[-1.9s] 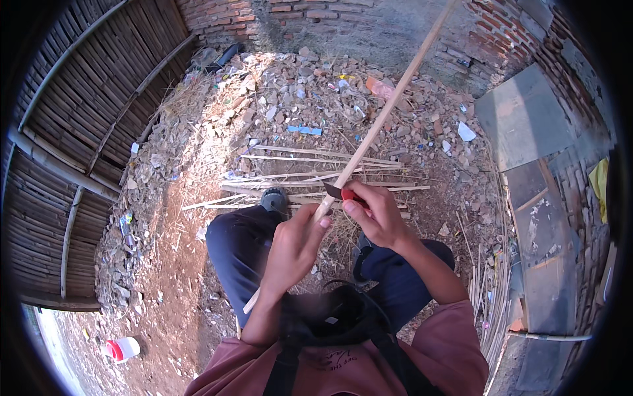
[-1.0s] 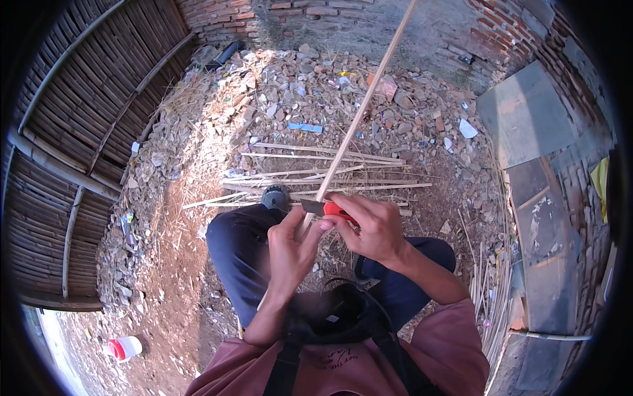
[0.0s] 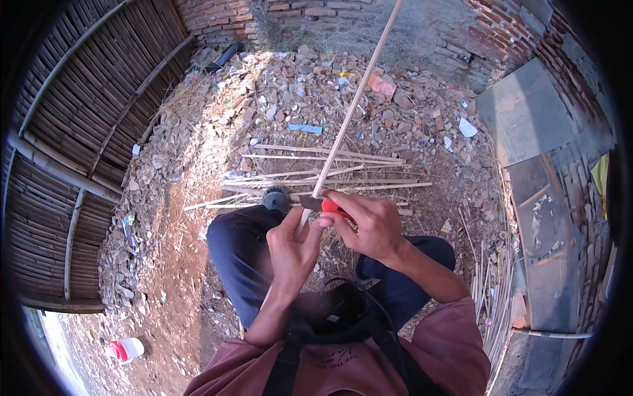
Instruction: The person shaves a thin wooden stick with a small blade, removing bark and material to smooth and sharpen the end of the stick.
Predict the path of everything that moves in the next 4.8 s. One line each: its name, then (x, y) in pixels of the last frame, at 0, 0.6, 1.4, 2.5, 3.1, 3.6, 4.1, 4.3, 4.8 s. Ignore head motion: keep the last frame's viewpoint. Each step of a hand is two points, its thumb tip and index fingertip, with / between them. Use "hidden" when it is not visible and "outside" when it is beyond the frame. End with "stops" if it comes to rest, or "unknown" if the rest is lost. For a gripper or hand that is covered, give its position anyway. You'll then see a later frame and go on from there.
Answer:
long thin bamboo stick: (331, 157) (336, 156) (331, 177) (344, 173) (330, 161) (324, 152) stops
red utility knife: (331, 207) (339, 195) (380, 140) (396, 123) (347, 162) (319, 195) (316, 198) (318, 196) (323, 190)
left hand: (328, 217)/(316, 215) (329, 213)/(314, 218) (298, 241)/(295, 252) (300, 249)/(293, 249) (316, 221)/(311, 221) (320, 216)/(315, 200) (318, 210)/(314, 199) (320, 209)/(313, 200) (322, 201)/(313, 202)
right hand: (322, 220)/(327, 195) (333, 201)/(337, 178) (371, 139)/(374, 133) (379, 105)/(364, 104) (351, 164)/(348, 160) (314, 204)/(320, 192) (314, 207)/(316, 193) (316, 206)/(318, 191) (319, 199)/(322, 182)

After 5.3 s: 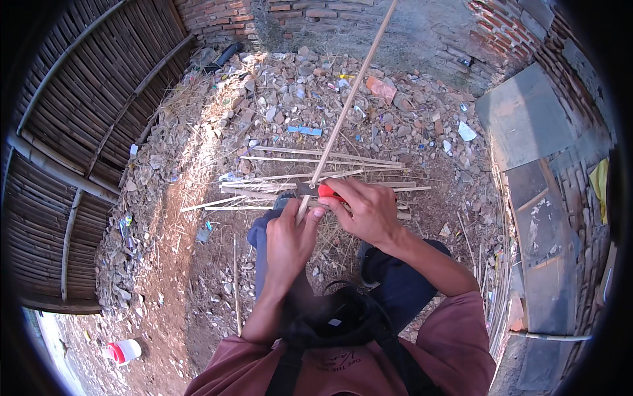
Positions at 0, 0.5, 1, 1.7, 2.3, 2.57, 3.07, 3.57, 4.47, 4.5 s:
long thin bamboo stick: (326, 152) (327, 153) (328, 174) (321, 182) (324, 185) (320, 193) (311, 219) (292, 205) (336, 191) (337, 190)
red utility knife: (327, 192) (329, 189) (380, 126) (370, 143) (368, 143) (383, 125) (397, 119) (415, 163) (422, 139) (423, 139)
left hand: (319, 207)/(306, 217) (318, 209)/(305, 218) (307, 226)/(299, 238) (292, 244)/(284, 256) (291, 251)/(283, 261) (284, 257)/(275, 270) (267, 289)/(260, 295) (246, 282)/(238, 293) (296, 241)/(278, 216) (296, 239)/(283, 219)
right hand: (321, 200)/(327, 184) (322, 199)/(328, 182) (366, 139)/(370, 131) (361, 148)/(364, 140) (358, 149)/(362, 139) (376, 128)/(380, 122) (392, 119)/(394, 116) (406, 168)/(412, 173) (405, 123)/(393, 120) (406, 123)/(394, 120)

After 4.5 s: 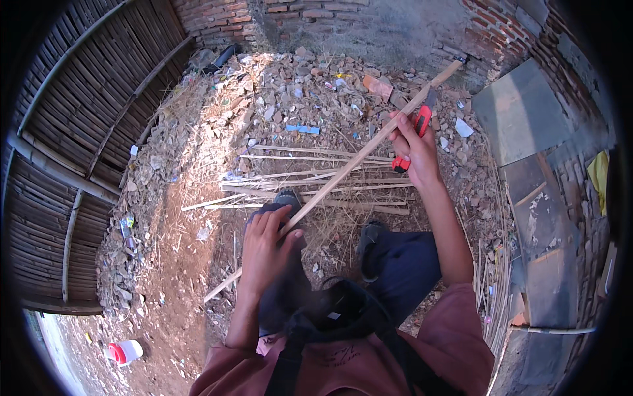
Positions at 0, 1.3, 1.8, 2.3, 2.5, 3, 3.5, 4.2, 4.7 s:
long thin bamboo stick: (333, 181) (323, 157) (324, 156) (325, 156) (324, 157) (319, 180) (321, 219) (308, 174) (316, 165)
red utility knife: (416, 131) (323, 201) (326, 196) (347, 168) (348, 168) (371, 137) (421, 107) (330, 198) (319, 216)
left hand: (295, 231)/(282, 211) (314, 213)/(306, 211) (320, 207)/(307, 212) (319, 207)/(309, 201) (306, 205)/(303, 201) (298, 222)/(299, 219) (289, 261)/(291, 260) (301, 236)/(292, 218) (304, 228)/(297, 232)
right hand: (399, 116)/(388, 114) (317, 213)/(321, 193) (321, 208)/(324, 187) (338, 180)/(342, 162) (341, 175)/(346, 158) (365, 141)/(369, 131) (416, 110)/(417, 108) (325, 203)/(328, 191) (315, 226)/(319, 212)

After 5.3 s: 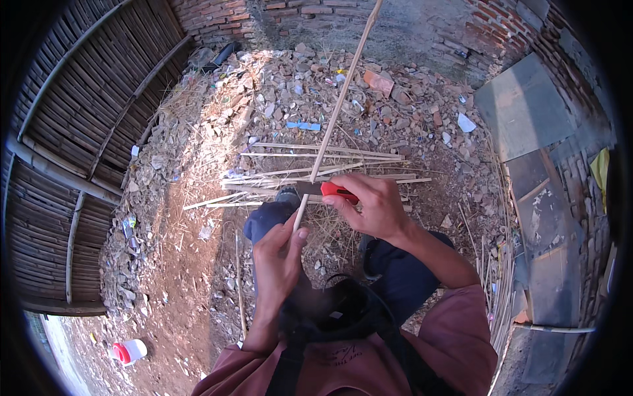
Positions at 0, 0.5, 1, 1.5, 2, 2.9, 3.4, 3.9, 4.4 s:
long thin bamboo stick: (318, 161) (316, 164) (318, 189) (314, 216) (309, 241) (343, 179) (351, 186) (330, 173) (322, 158)
red utility knife: (333, 190) (332, 187) (359, 144) (378, 119) (457, 98) (388, 140) (407, 134) (394, 139) (333, 192)
left hand: (303, 229)/(298, 212) (301, 235)/(296, 219) (299, 252)/(297, 237) (294, 275)/(292, 263) (285, 294)/(284, 285) (303, 240)/(315, 242) (298, 288)/(291, 260) (295, 249)/(287, 246) (314, 227)/(304, 224)
right hand: (324, 201)/(330, 186) (327, 192)/(331, 178) (353, 147)/(356, 139) (372, 120)/(375, 119) (444, 93)/(440, 97) (370, 136)/(358, 126) (395, 120)/(382, 113) (395, 121)/(373, 118) (324, 203)/(330, 192)

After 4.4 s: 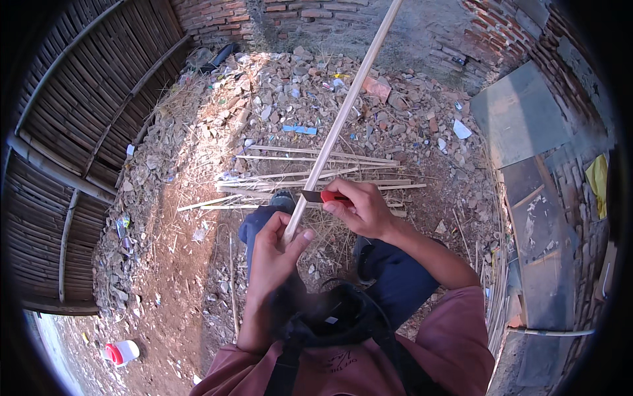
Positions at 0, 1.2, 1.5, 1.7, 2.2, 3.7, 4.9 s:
long thin bamboo stick: (320, 163) (338, 155) (339, 156) (338, 158) (338, 158) (348, 183) (319, 162)
red utility knife: (330, 197) (349, 178) (346, 182) (341, 188) (340, 188) (398, 148) (318, 217)
left hand: (311, 232)/(301, 229) (300, 229)/(302, 244) (302, 225)/(305, 241) (303, 224)/(306, 244) (302, 227)/(304, 246) (310, 255)/(299, 236) (318, 229)/(307, 221)
right hand: (322, 208)/(327, 197) (337, 186)/(345, 174) (335, 191)/(343, 178) (331, 198)/(338, 183) (332, 196)/(340, 183) (377, 139)/(361, 139) (314, 227)/(320, 214)

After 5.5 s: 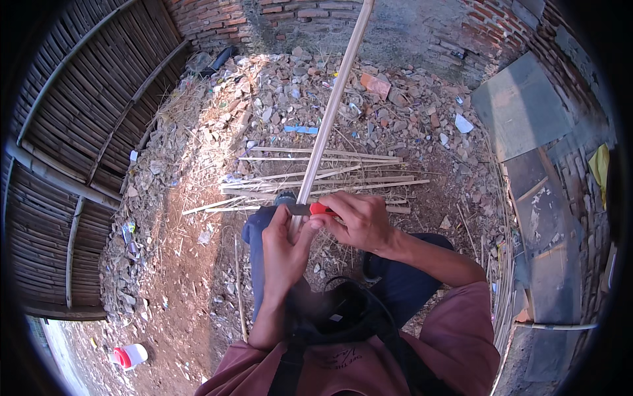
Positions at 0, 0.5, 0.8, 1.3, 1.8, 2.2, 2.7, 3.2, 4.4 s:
long thin bamboo stick: (315, 158) (316, 157) (316, 156) (328, 182) (310, 158) (313, 158) (310, 156) (312, 160) (314, 212)
red utility knife: (319, 209) (322, 201) (323, 200) (388, 122) (318, 209) (318, 211) (318, 205) (332, 176) (377, 122)
left hand: (318, 220)/(309, 212) (322, 213)/(309, 218) (321, 213)/(309, 216) (325, 236)/(302, 254) (317, 221)/(301, 228) (318, 223)/(313, 217) (315, 215)/(303, 233) (311, 231)/(295, 249) (290, 277)/(277, 287)
right hand: (319, 217)/(323, 205) (319, 209)/(325, 199) (322, 207)/(326, 193) (380, 123)/(383, 121) (317, 216)/(318, 201) (317, 220)/(318, 203) (319, 212)/(320, 198) (323, 189)/(328, 175) (377, 126)/(369, 126)

